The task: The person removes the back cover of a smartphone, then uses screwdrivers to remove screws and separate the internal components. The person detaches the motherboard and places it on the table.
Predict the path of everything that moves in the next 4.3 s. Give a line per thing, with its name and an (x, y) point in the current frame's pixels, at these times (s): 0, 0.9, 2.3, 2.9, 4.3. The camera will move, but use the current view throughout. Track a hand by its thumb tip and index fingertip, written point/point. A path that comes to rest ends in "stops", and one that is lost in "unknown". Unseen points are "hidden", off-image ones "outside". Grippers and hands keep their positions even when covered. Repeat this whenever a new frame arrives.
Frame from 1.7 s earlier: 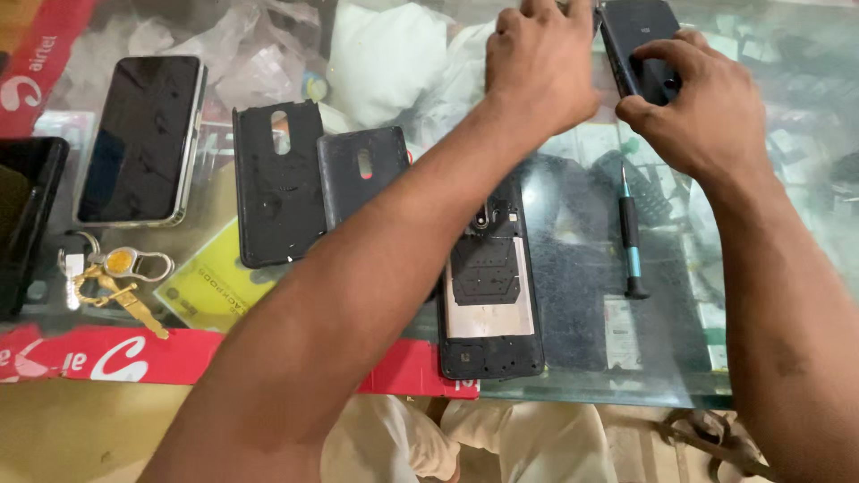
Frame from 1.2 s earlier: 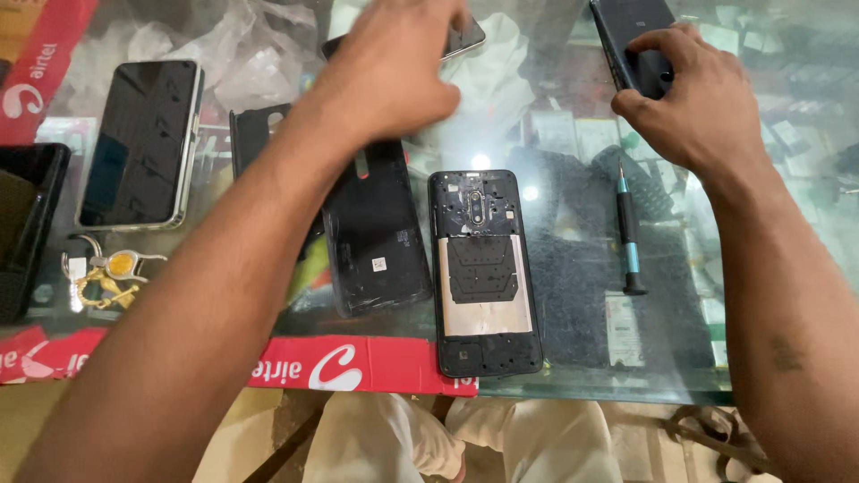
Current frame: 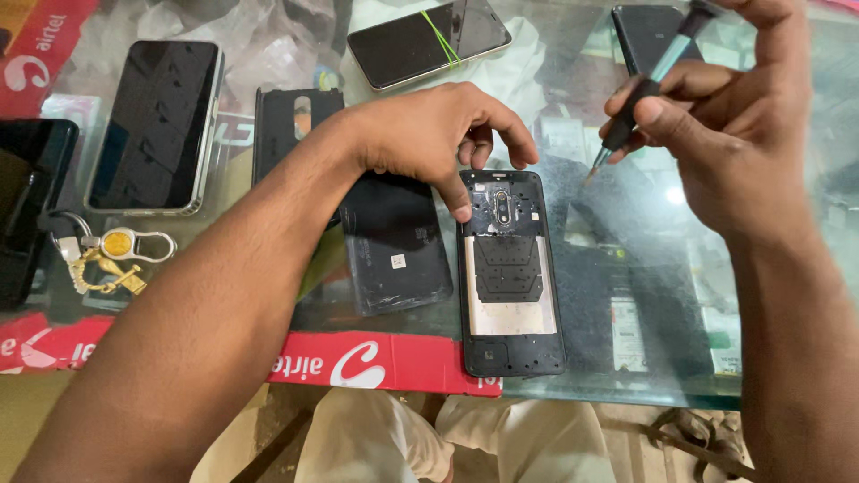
smartphone body with battery and motherboard: (510, 272) (524, 281) (534, 279) stops
black phone midframe with silver plate: (510, 272) (524, 281) (534, 279) stops
black and teal screwdriver: (647, 89) (585, 219) stops
yellow screwdriver: hidden outside (598, 119) (602, 131) (597, 129)
left hand: (458, 223)/(528, 168) (478, 230)/(531, 183) (498, 225)/(526, 186) stops
right hand: (647, 112)/(680, 29) outside (585, 142)/(658, 85) (581, 137)/(605, 104) (582, 150)/(614, 85)

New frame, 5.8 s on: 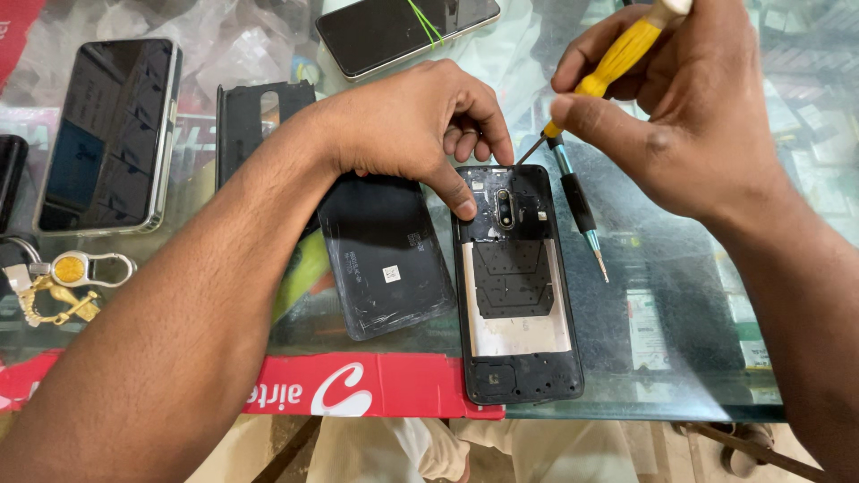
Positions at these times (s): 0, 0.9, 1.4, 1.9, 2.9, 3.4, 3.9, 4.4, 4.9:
smartphone body with battery and motherboard: (515, 282) (516, 282) (511, 280) (512, 287) (510, 292) (514, 293) (512, 294) (513, 294) (517, 304)
black phone midframe with silver plate: (515, 282) (516, 282) (511, 280) (512, 287) (510, 292) (514, 293) (512, 294) (513, 294) (517, 304)
yellow screwdriver: (601, 78) (637, 52) (612, 51) (585, 105) (583, 108) (594, 98) (610, 95) (630, 98) (644, 98)
left hand: (461, 219)/(497, 165) (463, 204)/(501, 164) (449, 162)/(505, 156) (471, 188)/(521, 171) (479, 213)/(519, 167) (459, 216)/(503, 168) (454, 188)/(503, 173) (466, 199)/(509, 172) (468, 172)/(493, 134)
right hand: (564, 103)/(615, 12) (682, 28)/(659, 34) (612, 18)/(616, 31) (600, 77)/(600, 86) (614, 91)/(610, 96) (616, 57)/(609, 71) (616, 51)/(627, 51) (618, 60)/(631, 73) (602, 65)/(645, 95)

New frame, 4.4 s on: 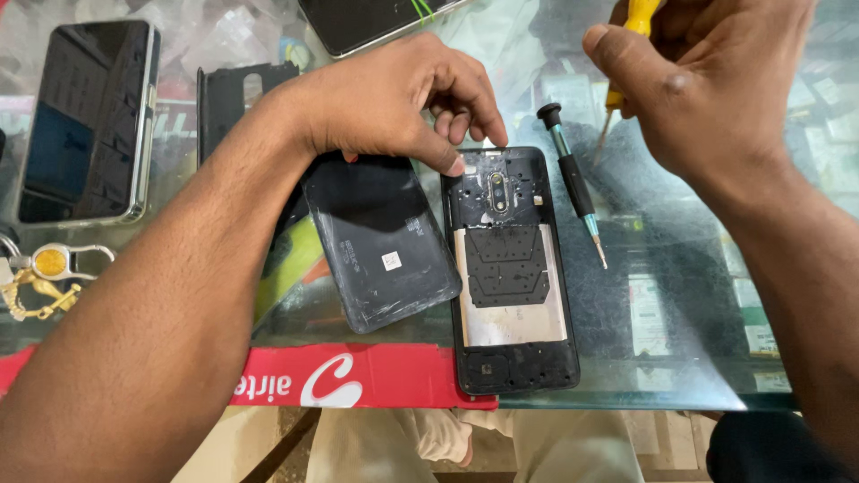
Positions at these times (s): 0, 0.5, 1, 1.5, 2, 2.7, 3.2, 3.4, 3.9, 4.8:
smartphone body with battery and motherboard: (509, 267) (513, 276) (513, 276) (514, 283) (535, 307) (544, 382) (546, 372) (550, 372) (561, 341) (531, 331)
black phone midframe with silver plate: (509, 267) (513, 276) (513, 276) (514, 283) (535, 307) (544, 382) (546, 372) (550, 372) (553, 340) (522, 334)
dark phone back cover with white sticker: (380, 235) (380, 235) (353, 204) (355, 247) stops
yellow screwdriver: (623, 70) (641, 73) (640, 84) (690, 176) stops
left hand: (462, 176)/(504, 148) (464, 147)/(488, 109) (410, 347)/(420, 308) (511, 438)/(497, 408) (541, 472)/(523, 452) outside outside outside outside outside
right hand: (612, 33)/(625, 46) (596, 39)/(639, 69) (592, 52)/(637, 77) (589, 94)/(628, 77) unknown

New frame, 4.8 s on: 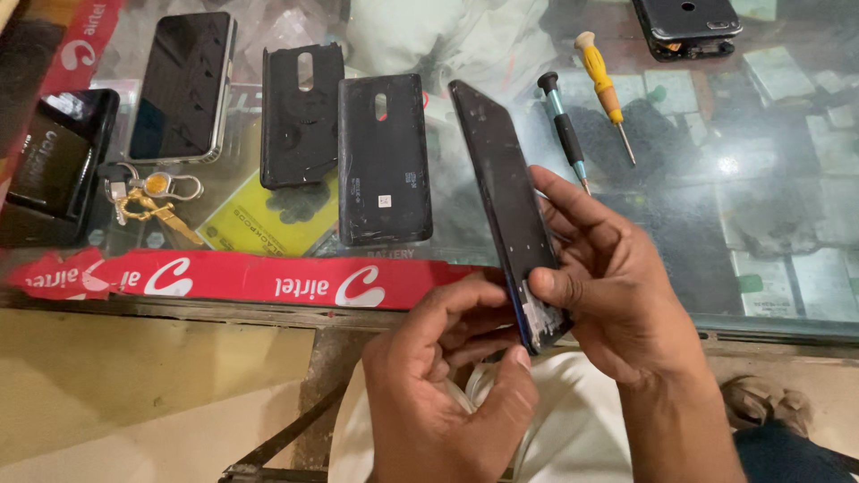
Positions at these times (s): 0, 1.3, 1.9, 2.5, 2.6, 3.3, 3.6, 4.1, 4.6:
smartphone body with battery and motherboard: (511, 215) (570, 215) (613, 226) (632, 249) (656, 228) (628, 200) (602, 229) (589, 233) (596, 213)
black phone midframe with silver plate: (505, 217) (555, 217) (588, 224) (608, 240) (593, 234) (565, 200) (538, 190) (431, 189) (480, 206)
left hand: (520, 353)/(506, 294) (542, 392)/(547, 278) (611, 404)/(582, 317) (603, 395)/(600, 285) (612, 353)/(596, 263) (644, 310)/(566, 200) (582, 296)/(546, 213) (406, 235)/(420, 191) (465, 237)/(428, 176)
right hand: (538, 280)/(534, 174) (597, 219)/(576, 146) (654, 225)/(582, 170) (645, 319)/(579, 178) (665, 330)/(581, 191) (660, 244)/(571, 219) (590, 269)/(574, 216) (585, 273)/(556, 200) (602, 225)/(629, 148)

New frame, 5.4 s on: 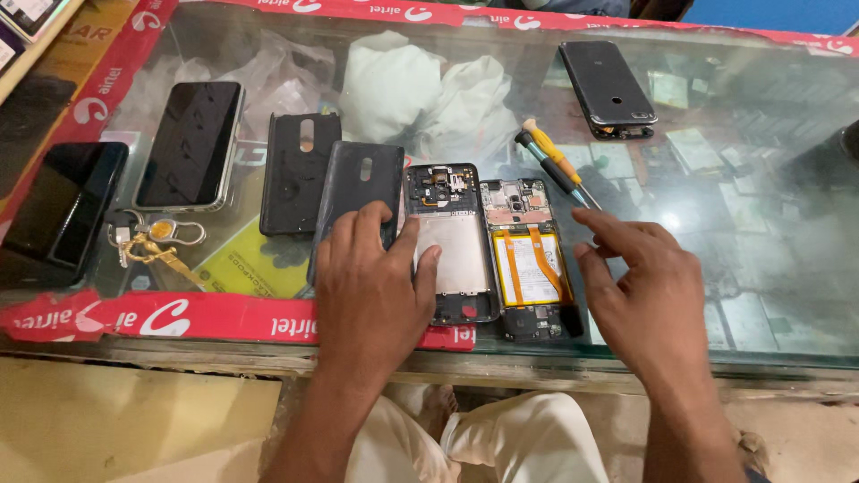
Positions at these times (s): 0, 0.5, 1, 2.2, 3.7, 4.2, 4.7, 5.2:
smartphone body with battery and motherboard: (528, 258) (523, 228) stops
dark phone back cover with white sticker: (358, 204) (357, 207) (355, 228) stops
yellow screwdriver: (560, 161) (560, 161) (560, 161) (574, 105) (512, 44) (518, 43) (543, 42) (544, 47)
left hand: (434, 253)/(411, 220) (443, 260)/(431, 217) (455, 160)/(450, 134) (468, 138)/(482, 137) (460, 139)/(483, 139) stops
right hand: (569, 255)/(578, 209) (539, 308)/(554, 237) (595, 195)/(603, 157) (593, 112)/(586, 83) (539, 66)/(571, 19) (543, 65)/(581, 18) (558, 57)/(605, 9) (558, 59)/(603, 12)

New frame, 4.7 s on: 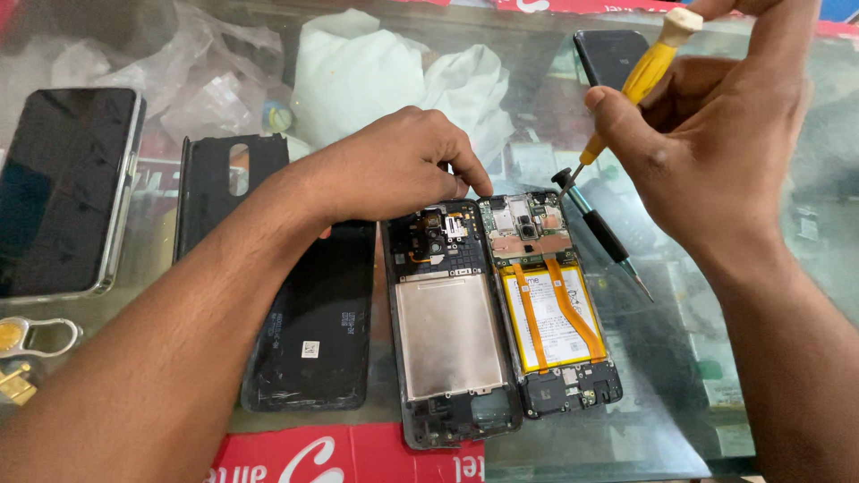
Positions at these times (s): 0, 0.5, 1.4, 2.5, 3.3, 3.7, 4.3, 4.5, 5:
yellow screwdriver: (628, 97) (619, 99) (634, 125) (617, 124) (614, 131) (601, 146) (590, 150) stops
left hand: (457, 193)/(486, 191) (460, 197)/(482, 191) (477, 202)/(482, 191) (471, 200)/(475, 189) (465, 202)/(469, 192) stops
right hand: (612, 89)/(712, 28) (607, 90)/(699, 29) (607, 137)/(631, 92) (572, 170)/(570, 153) (587, 157)/(585, 110) (580, 135)/(602, 128) (580, 133)/(605, 136) (579, 136)/(606, 138) (578, 136)/(599, 135)

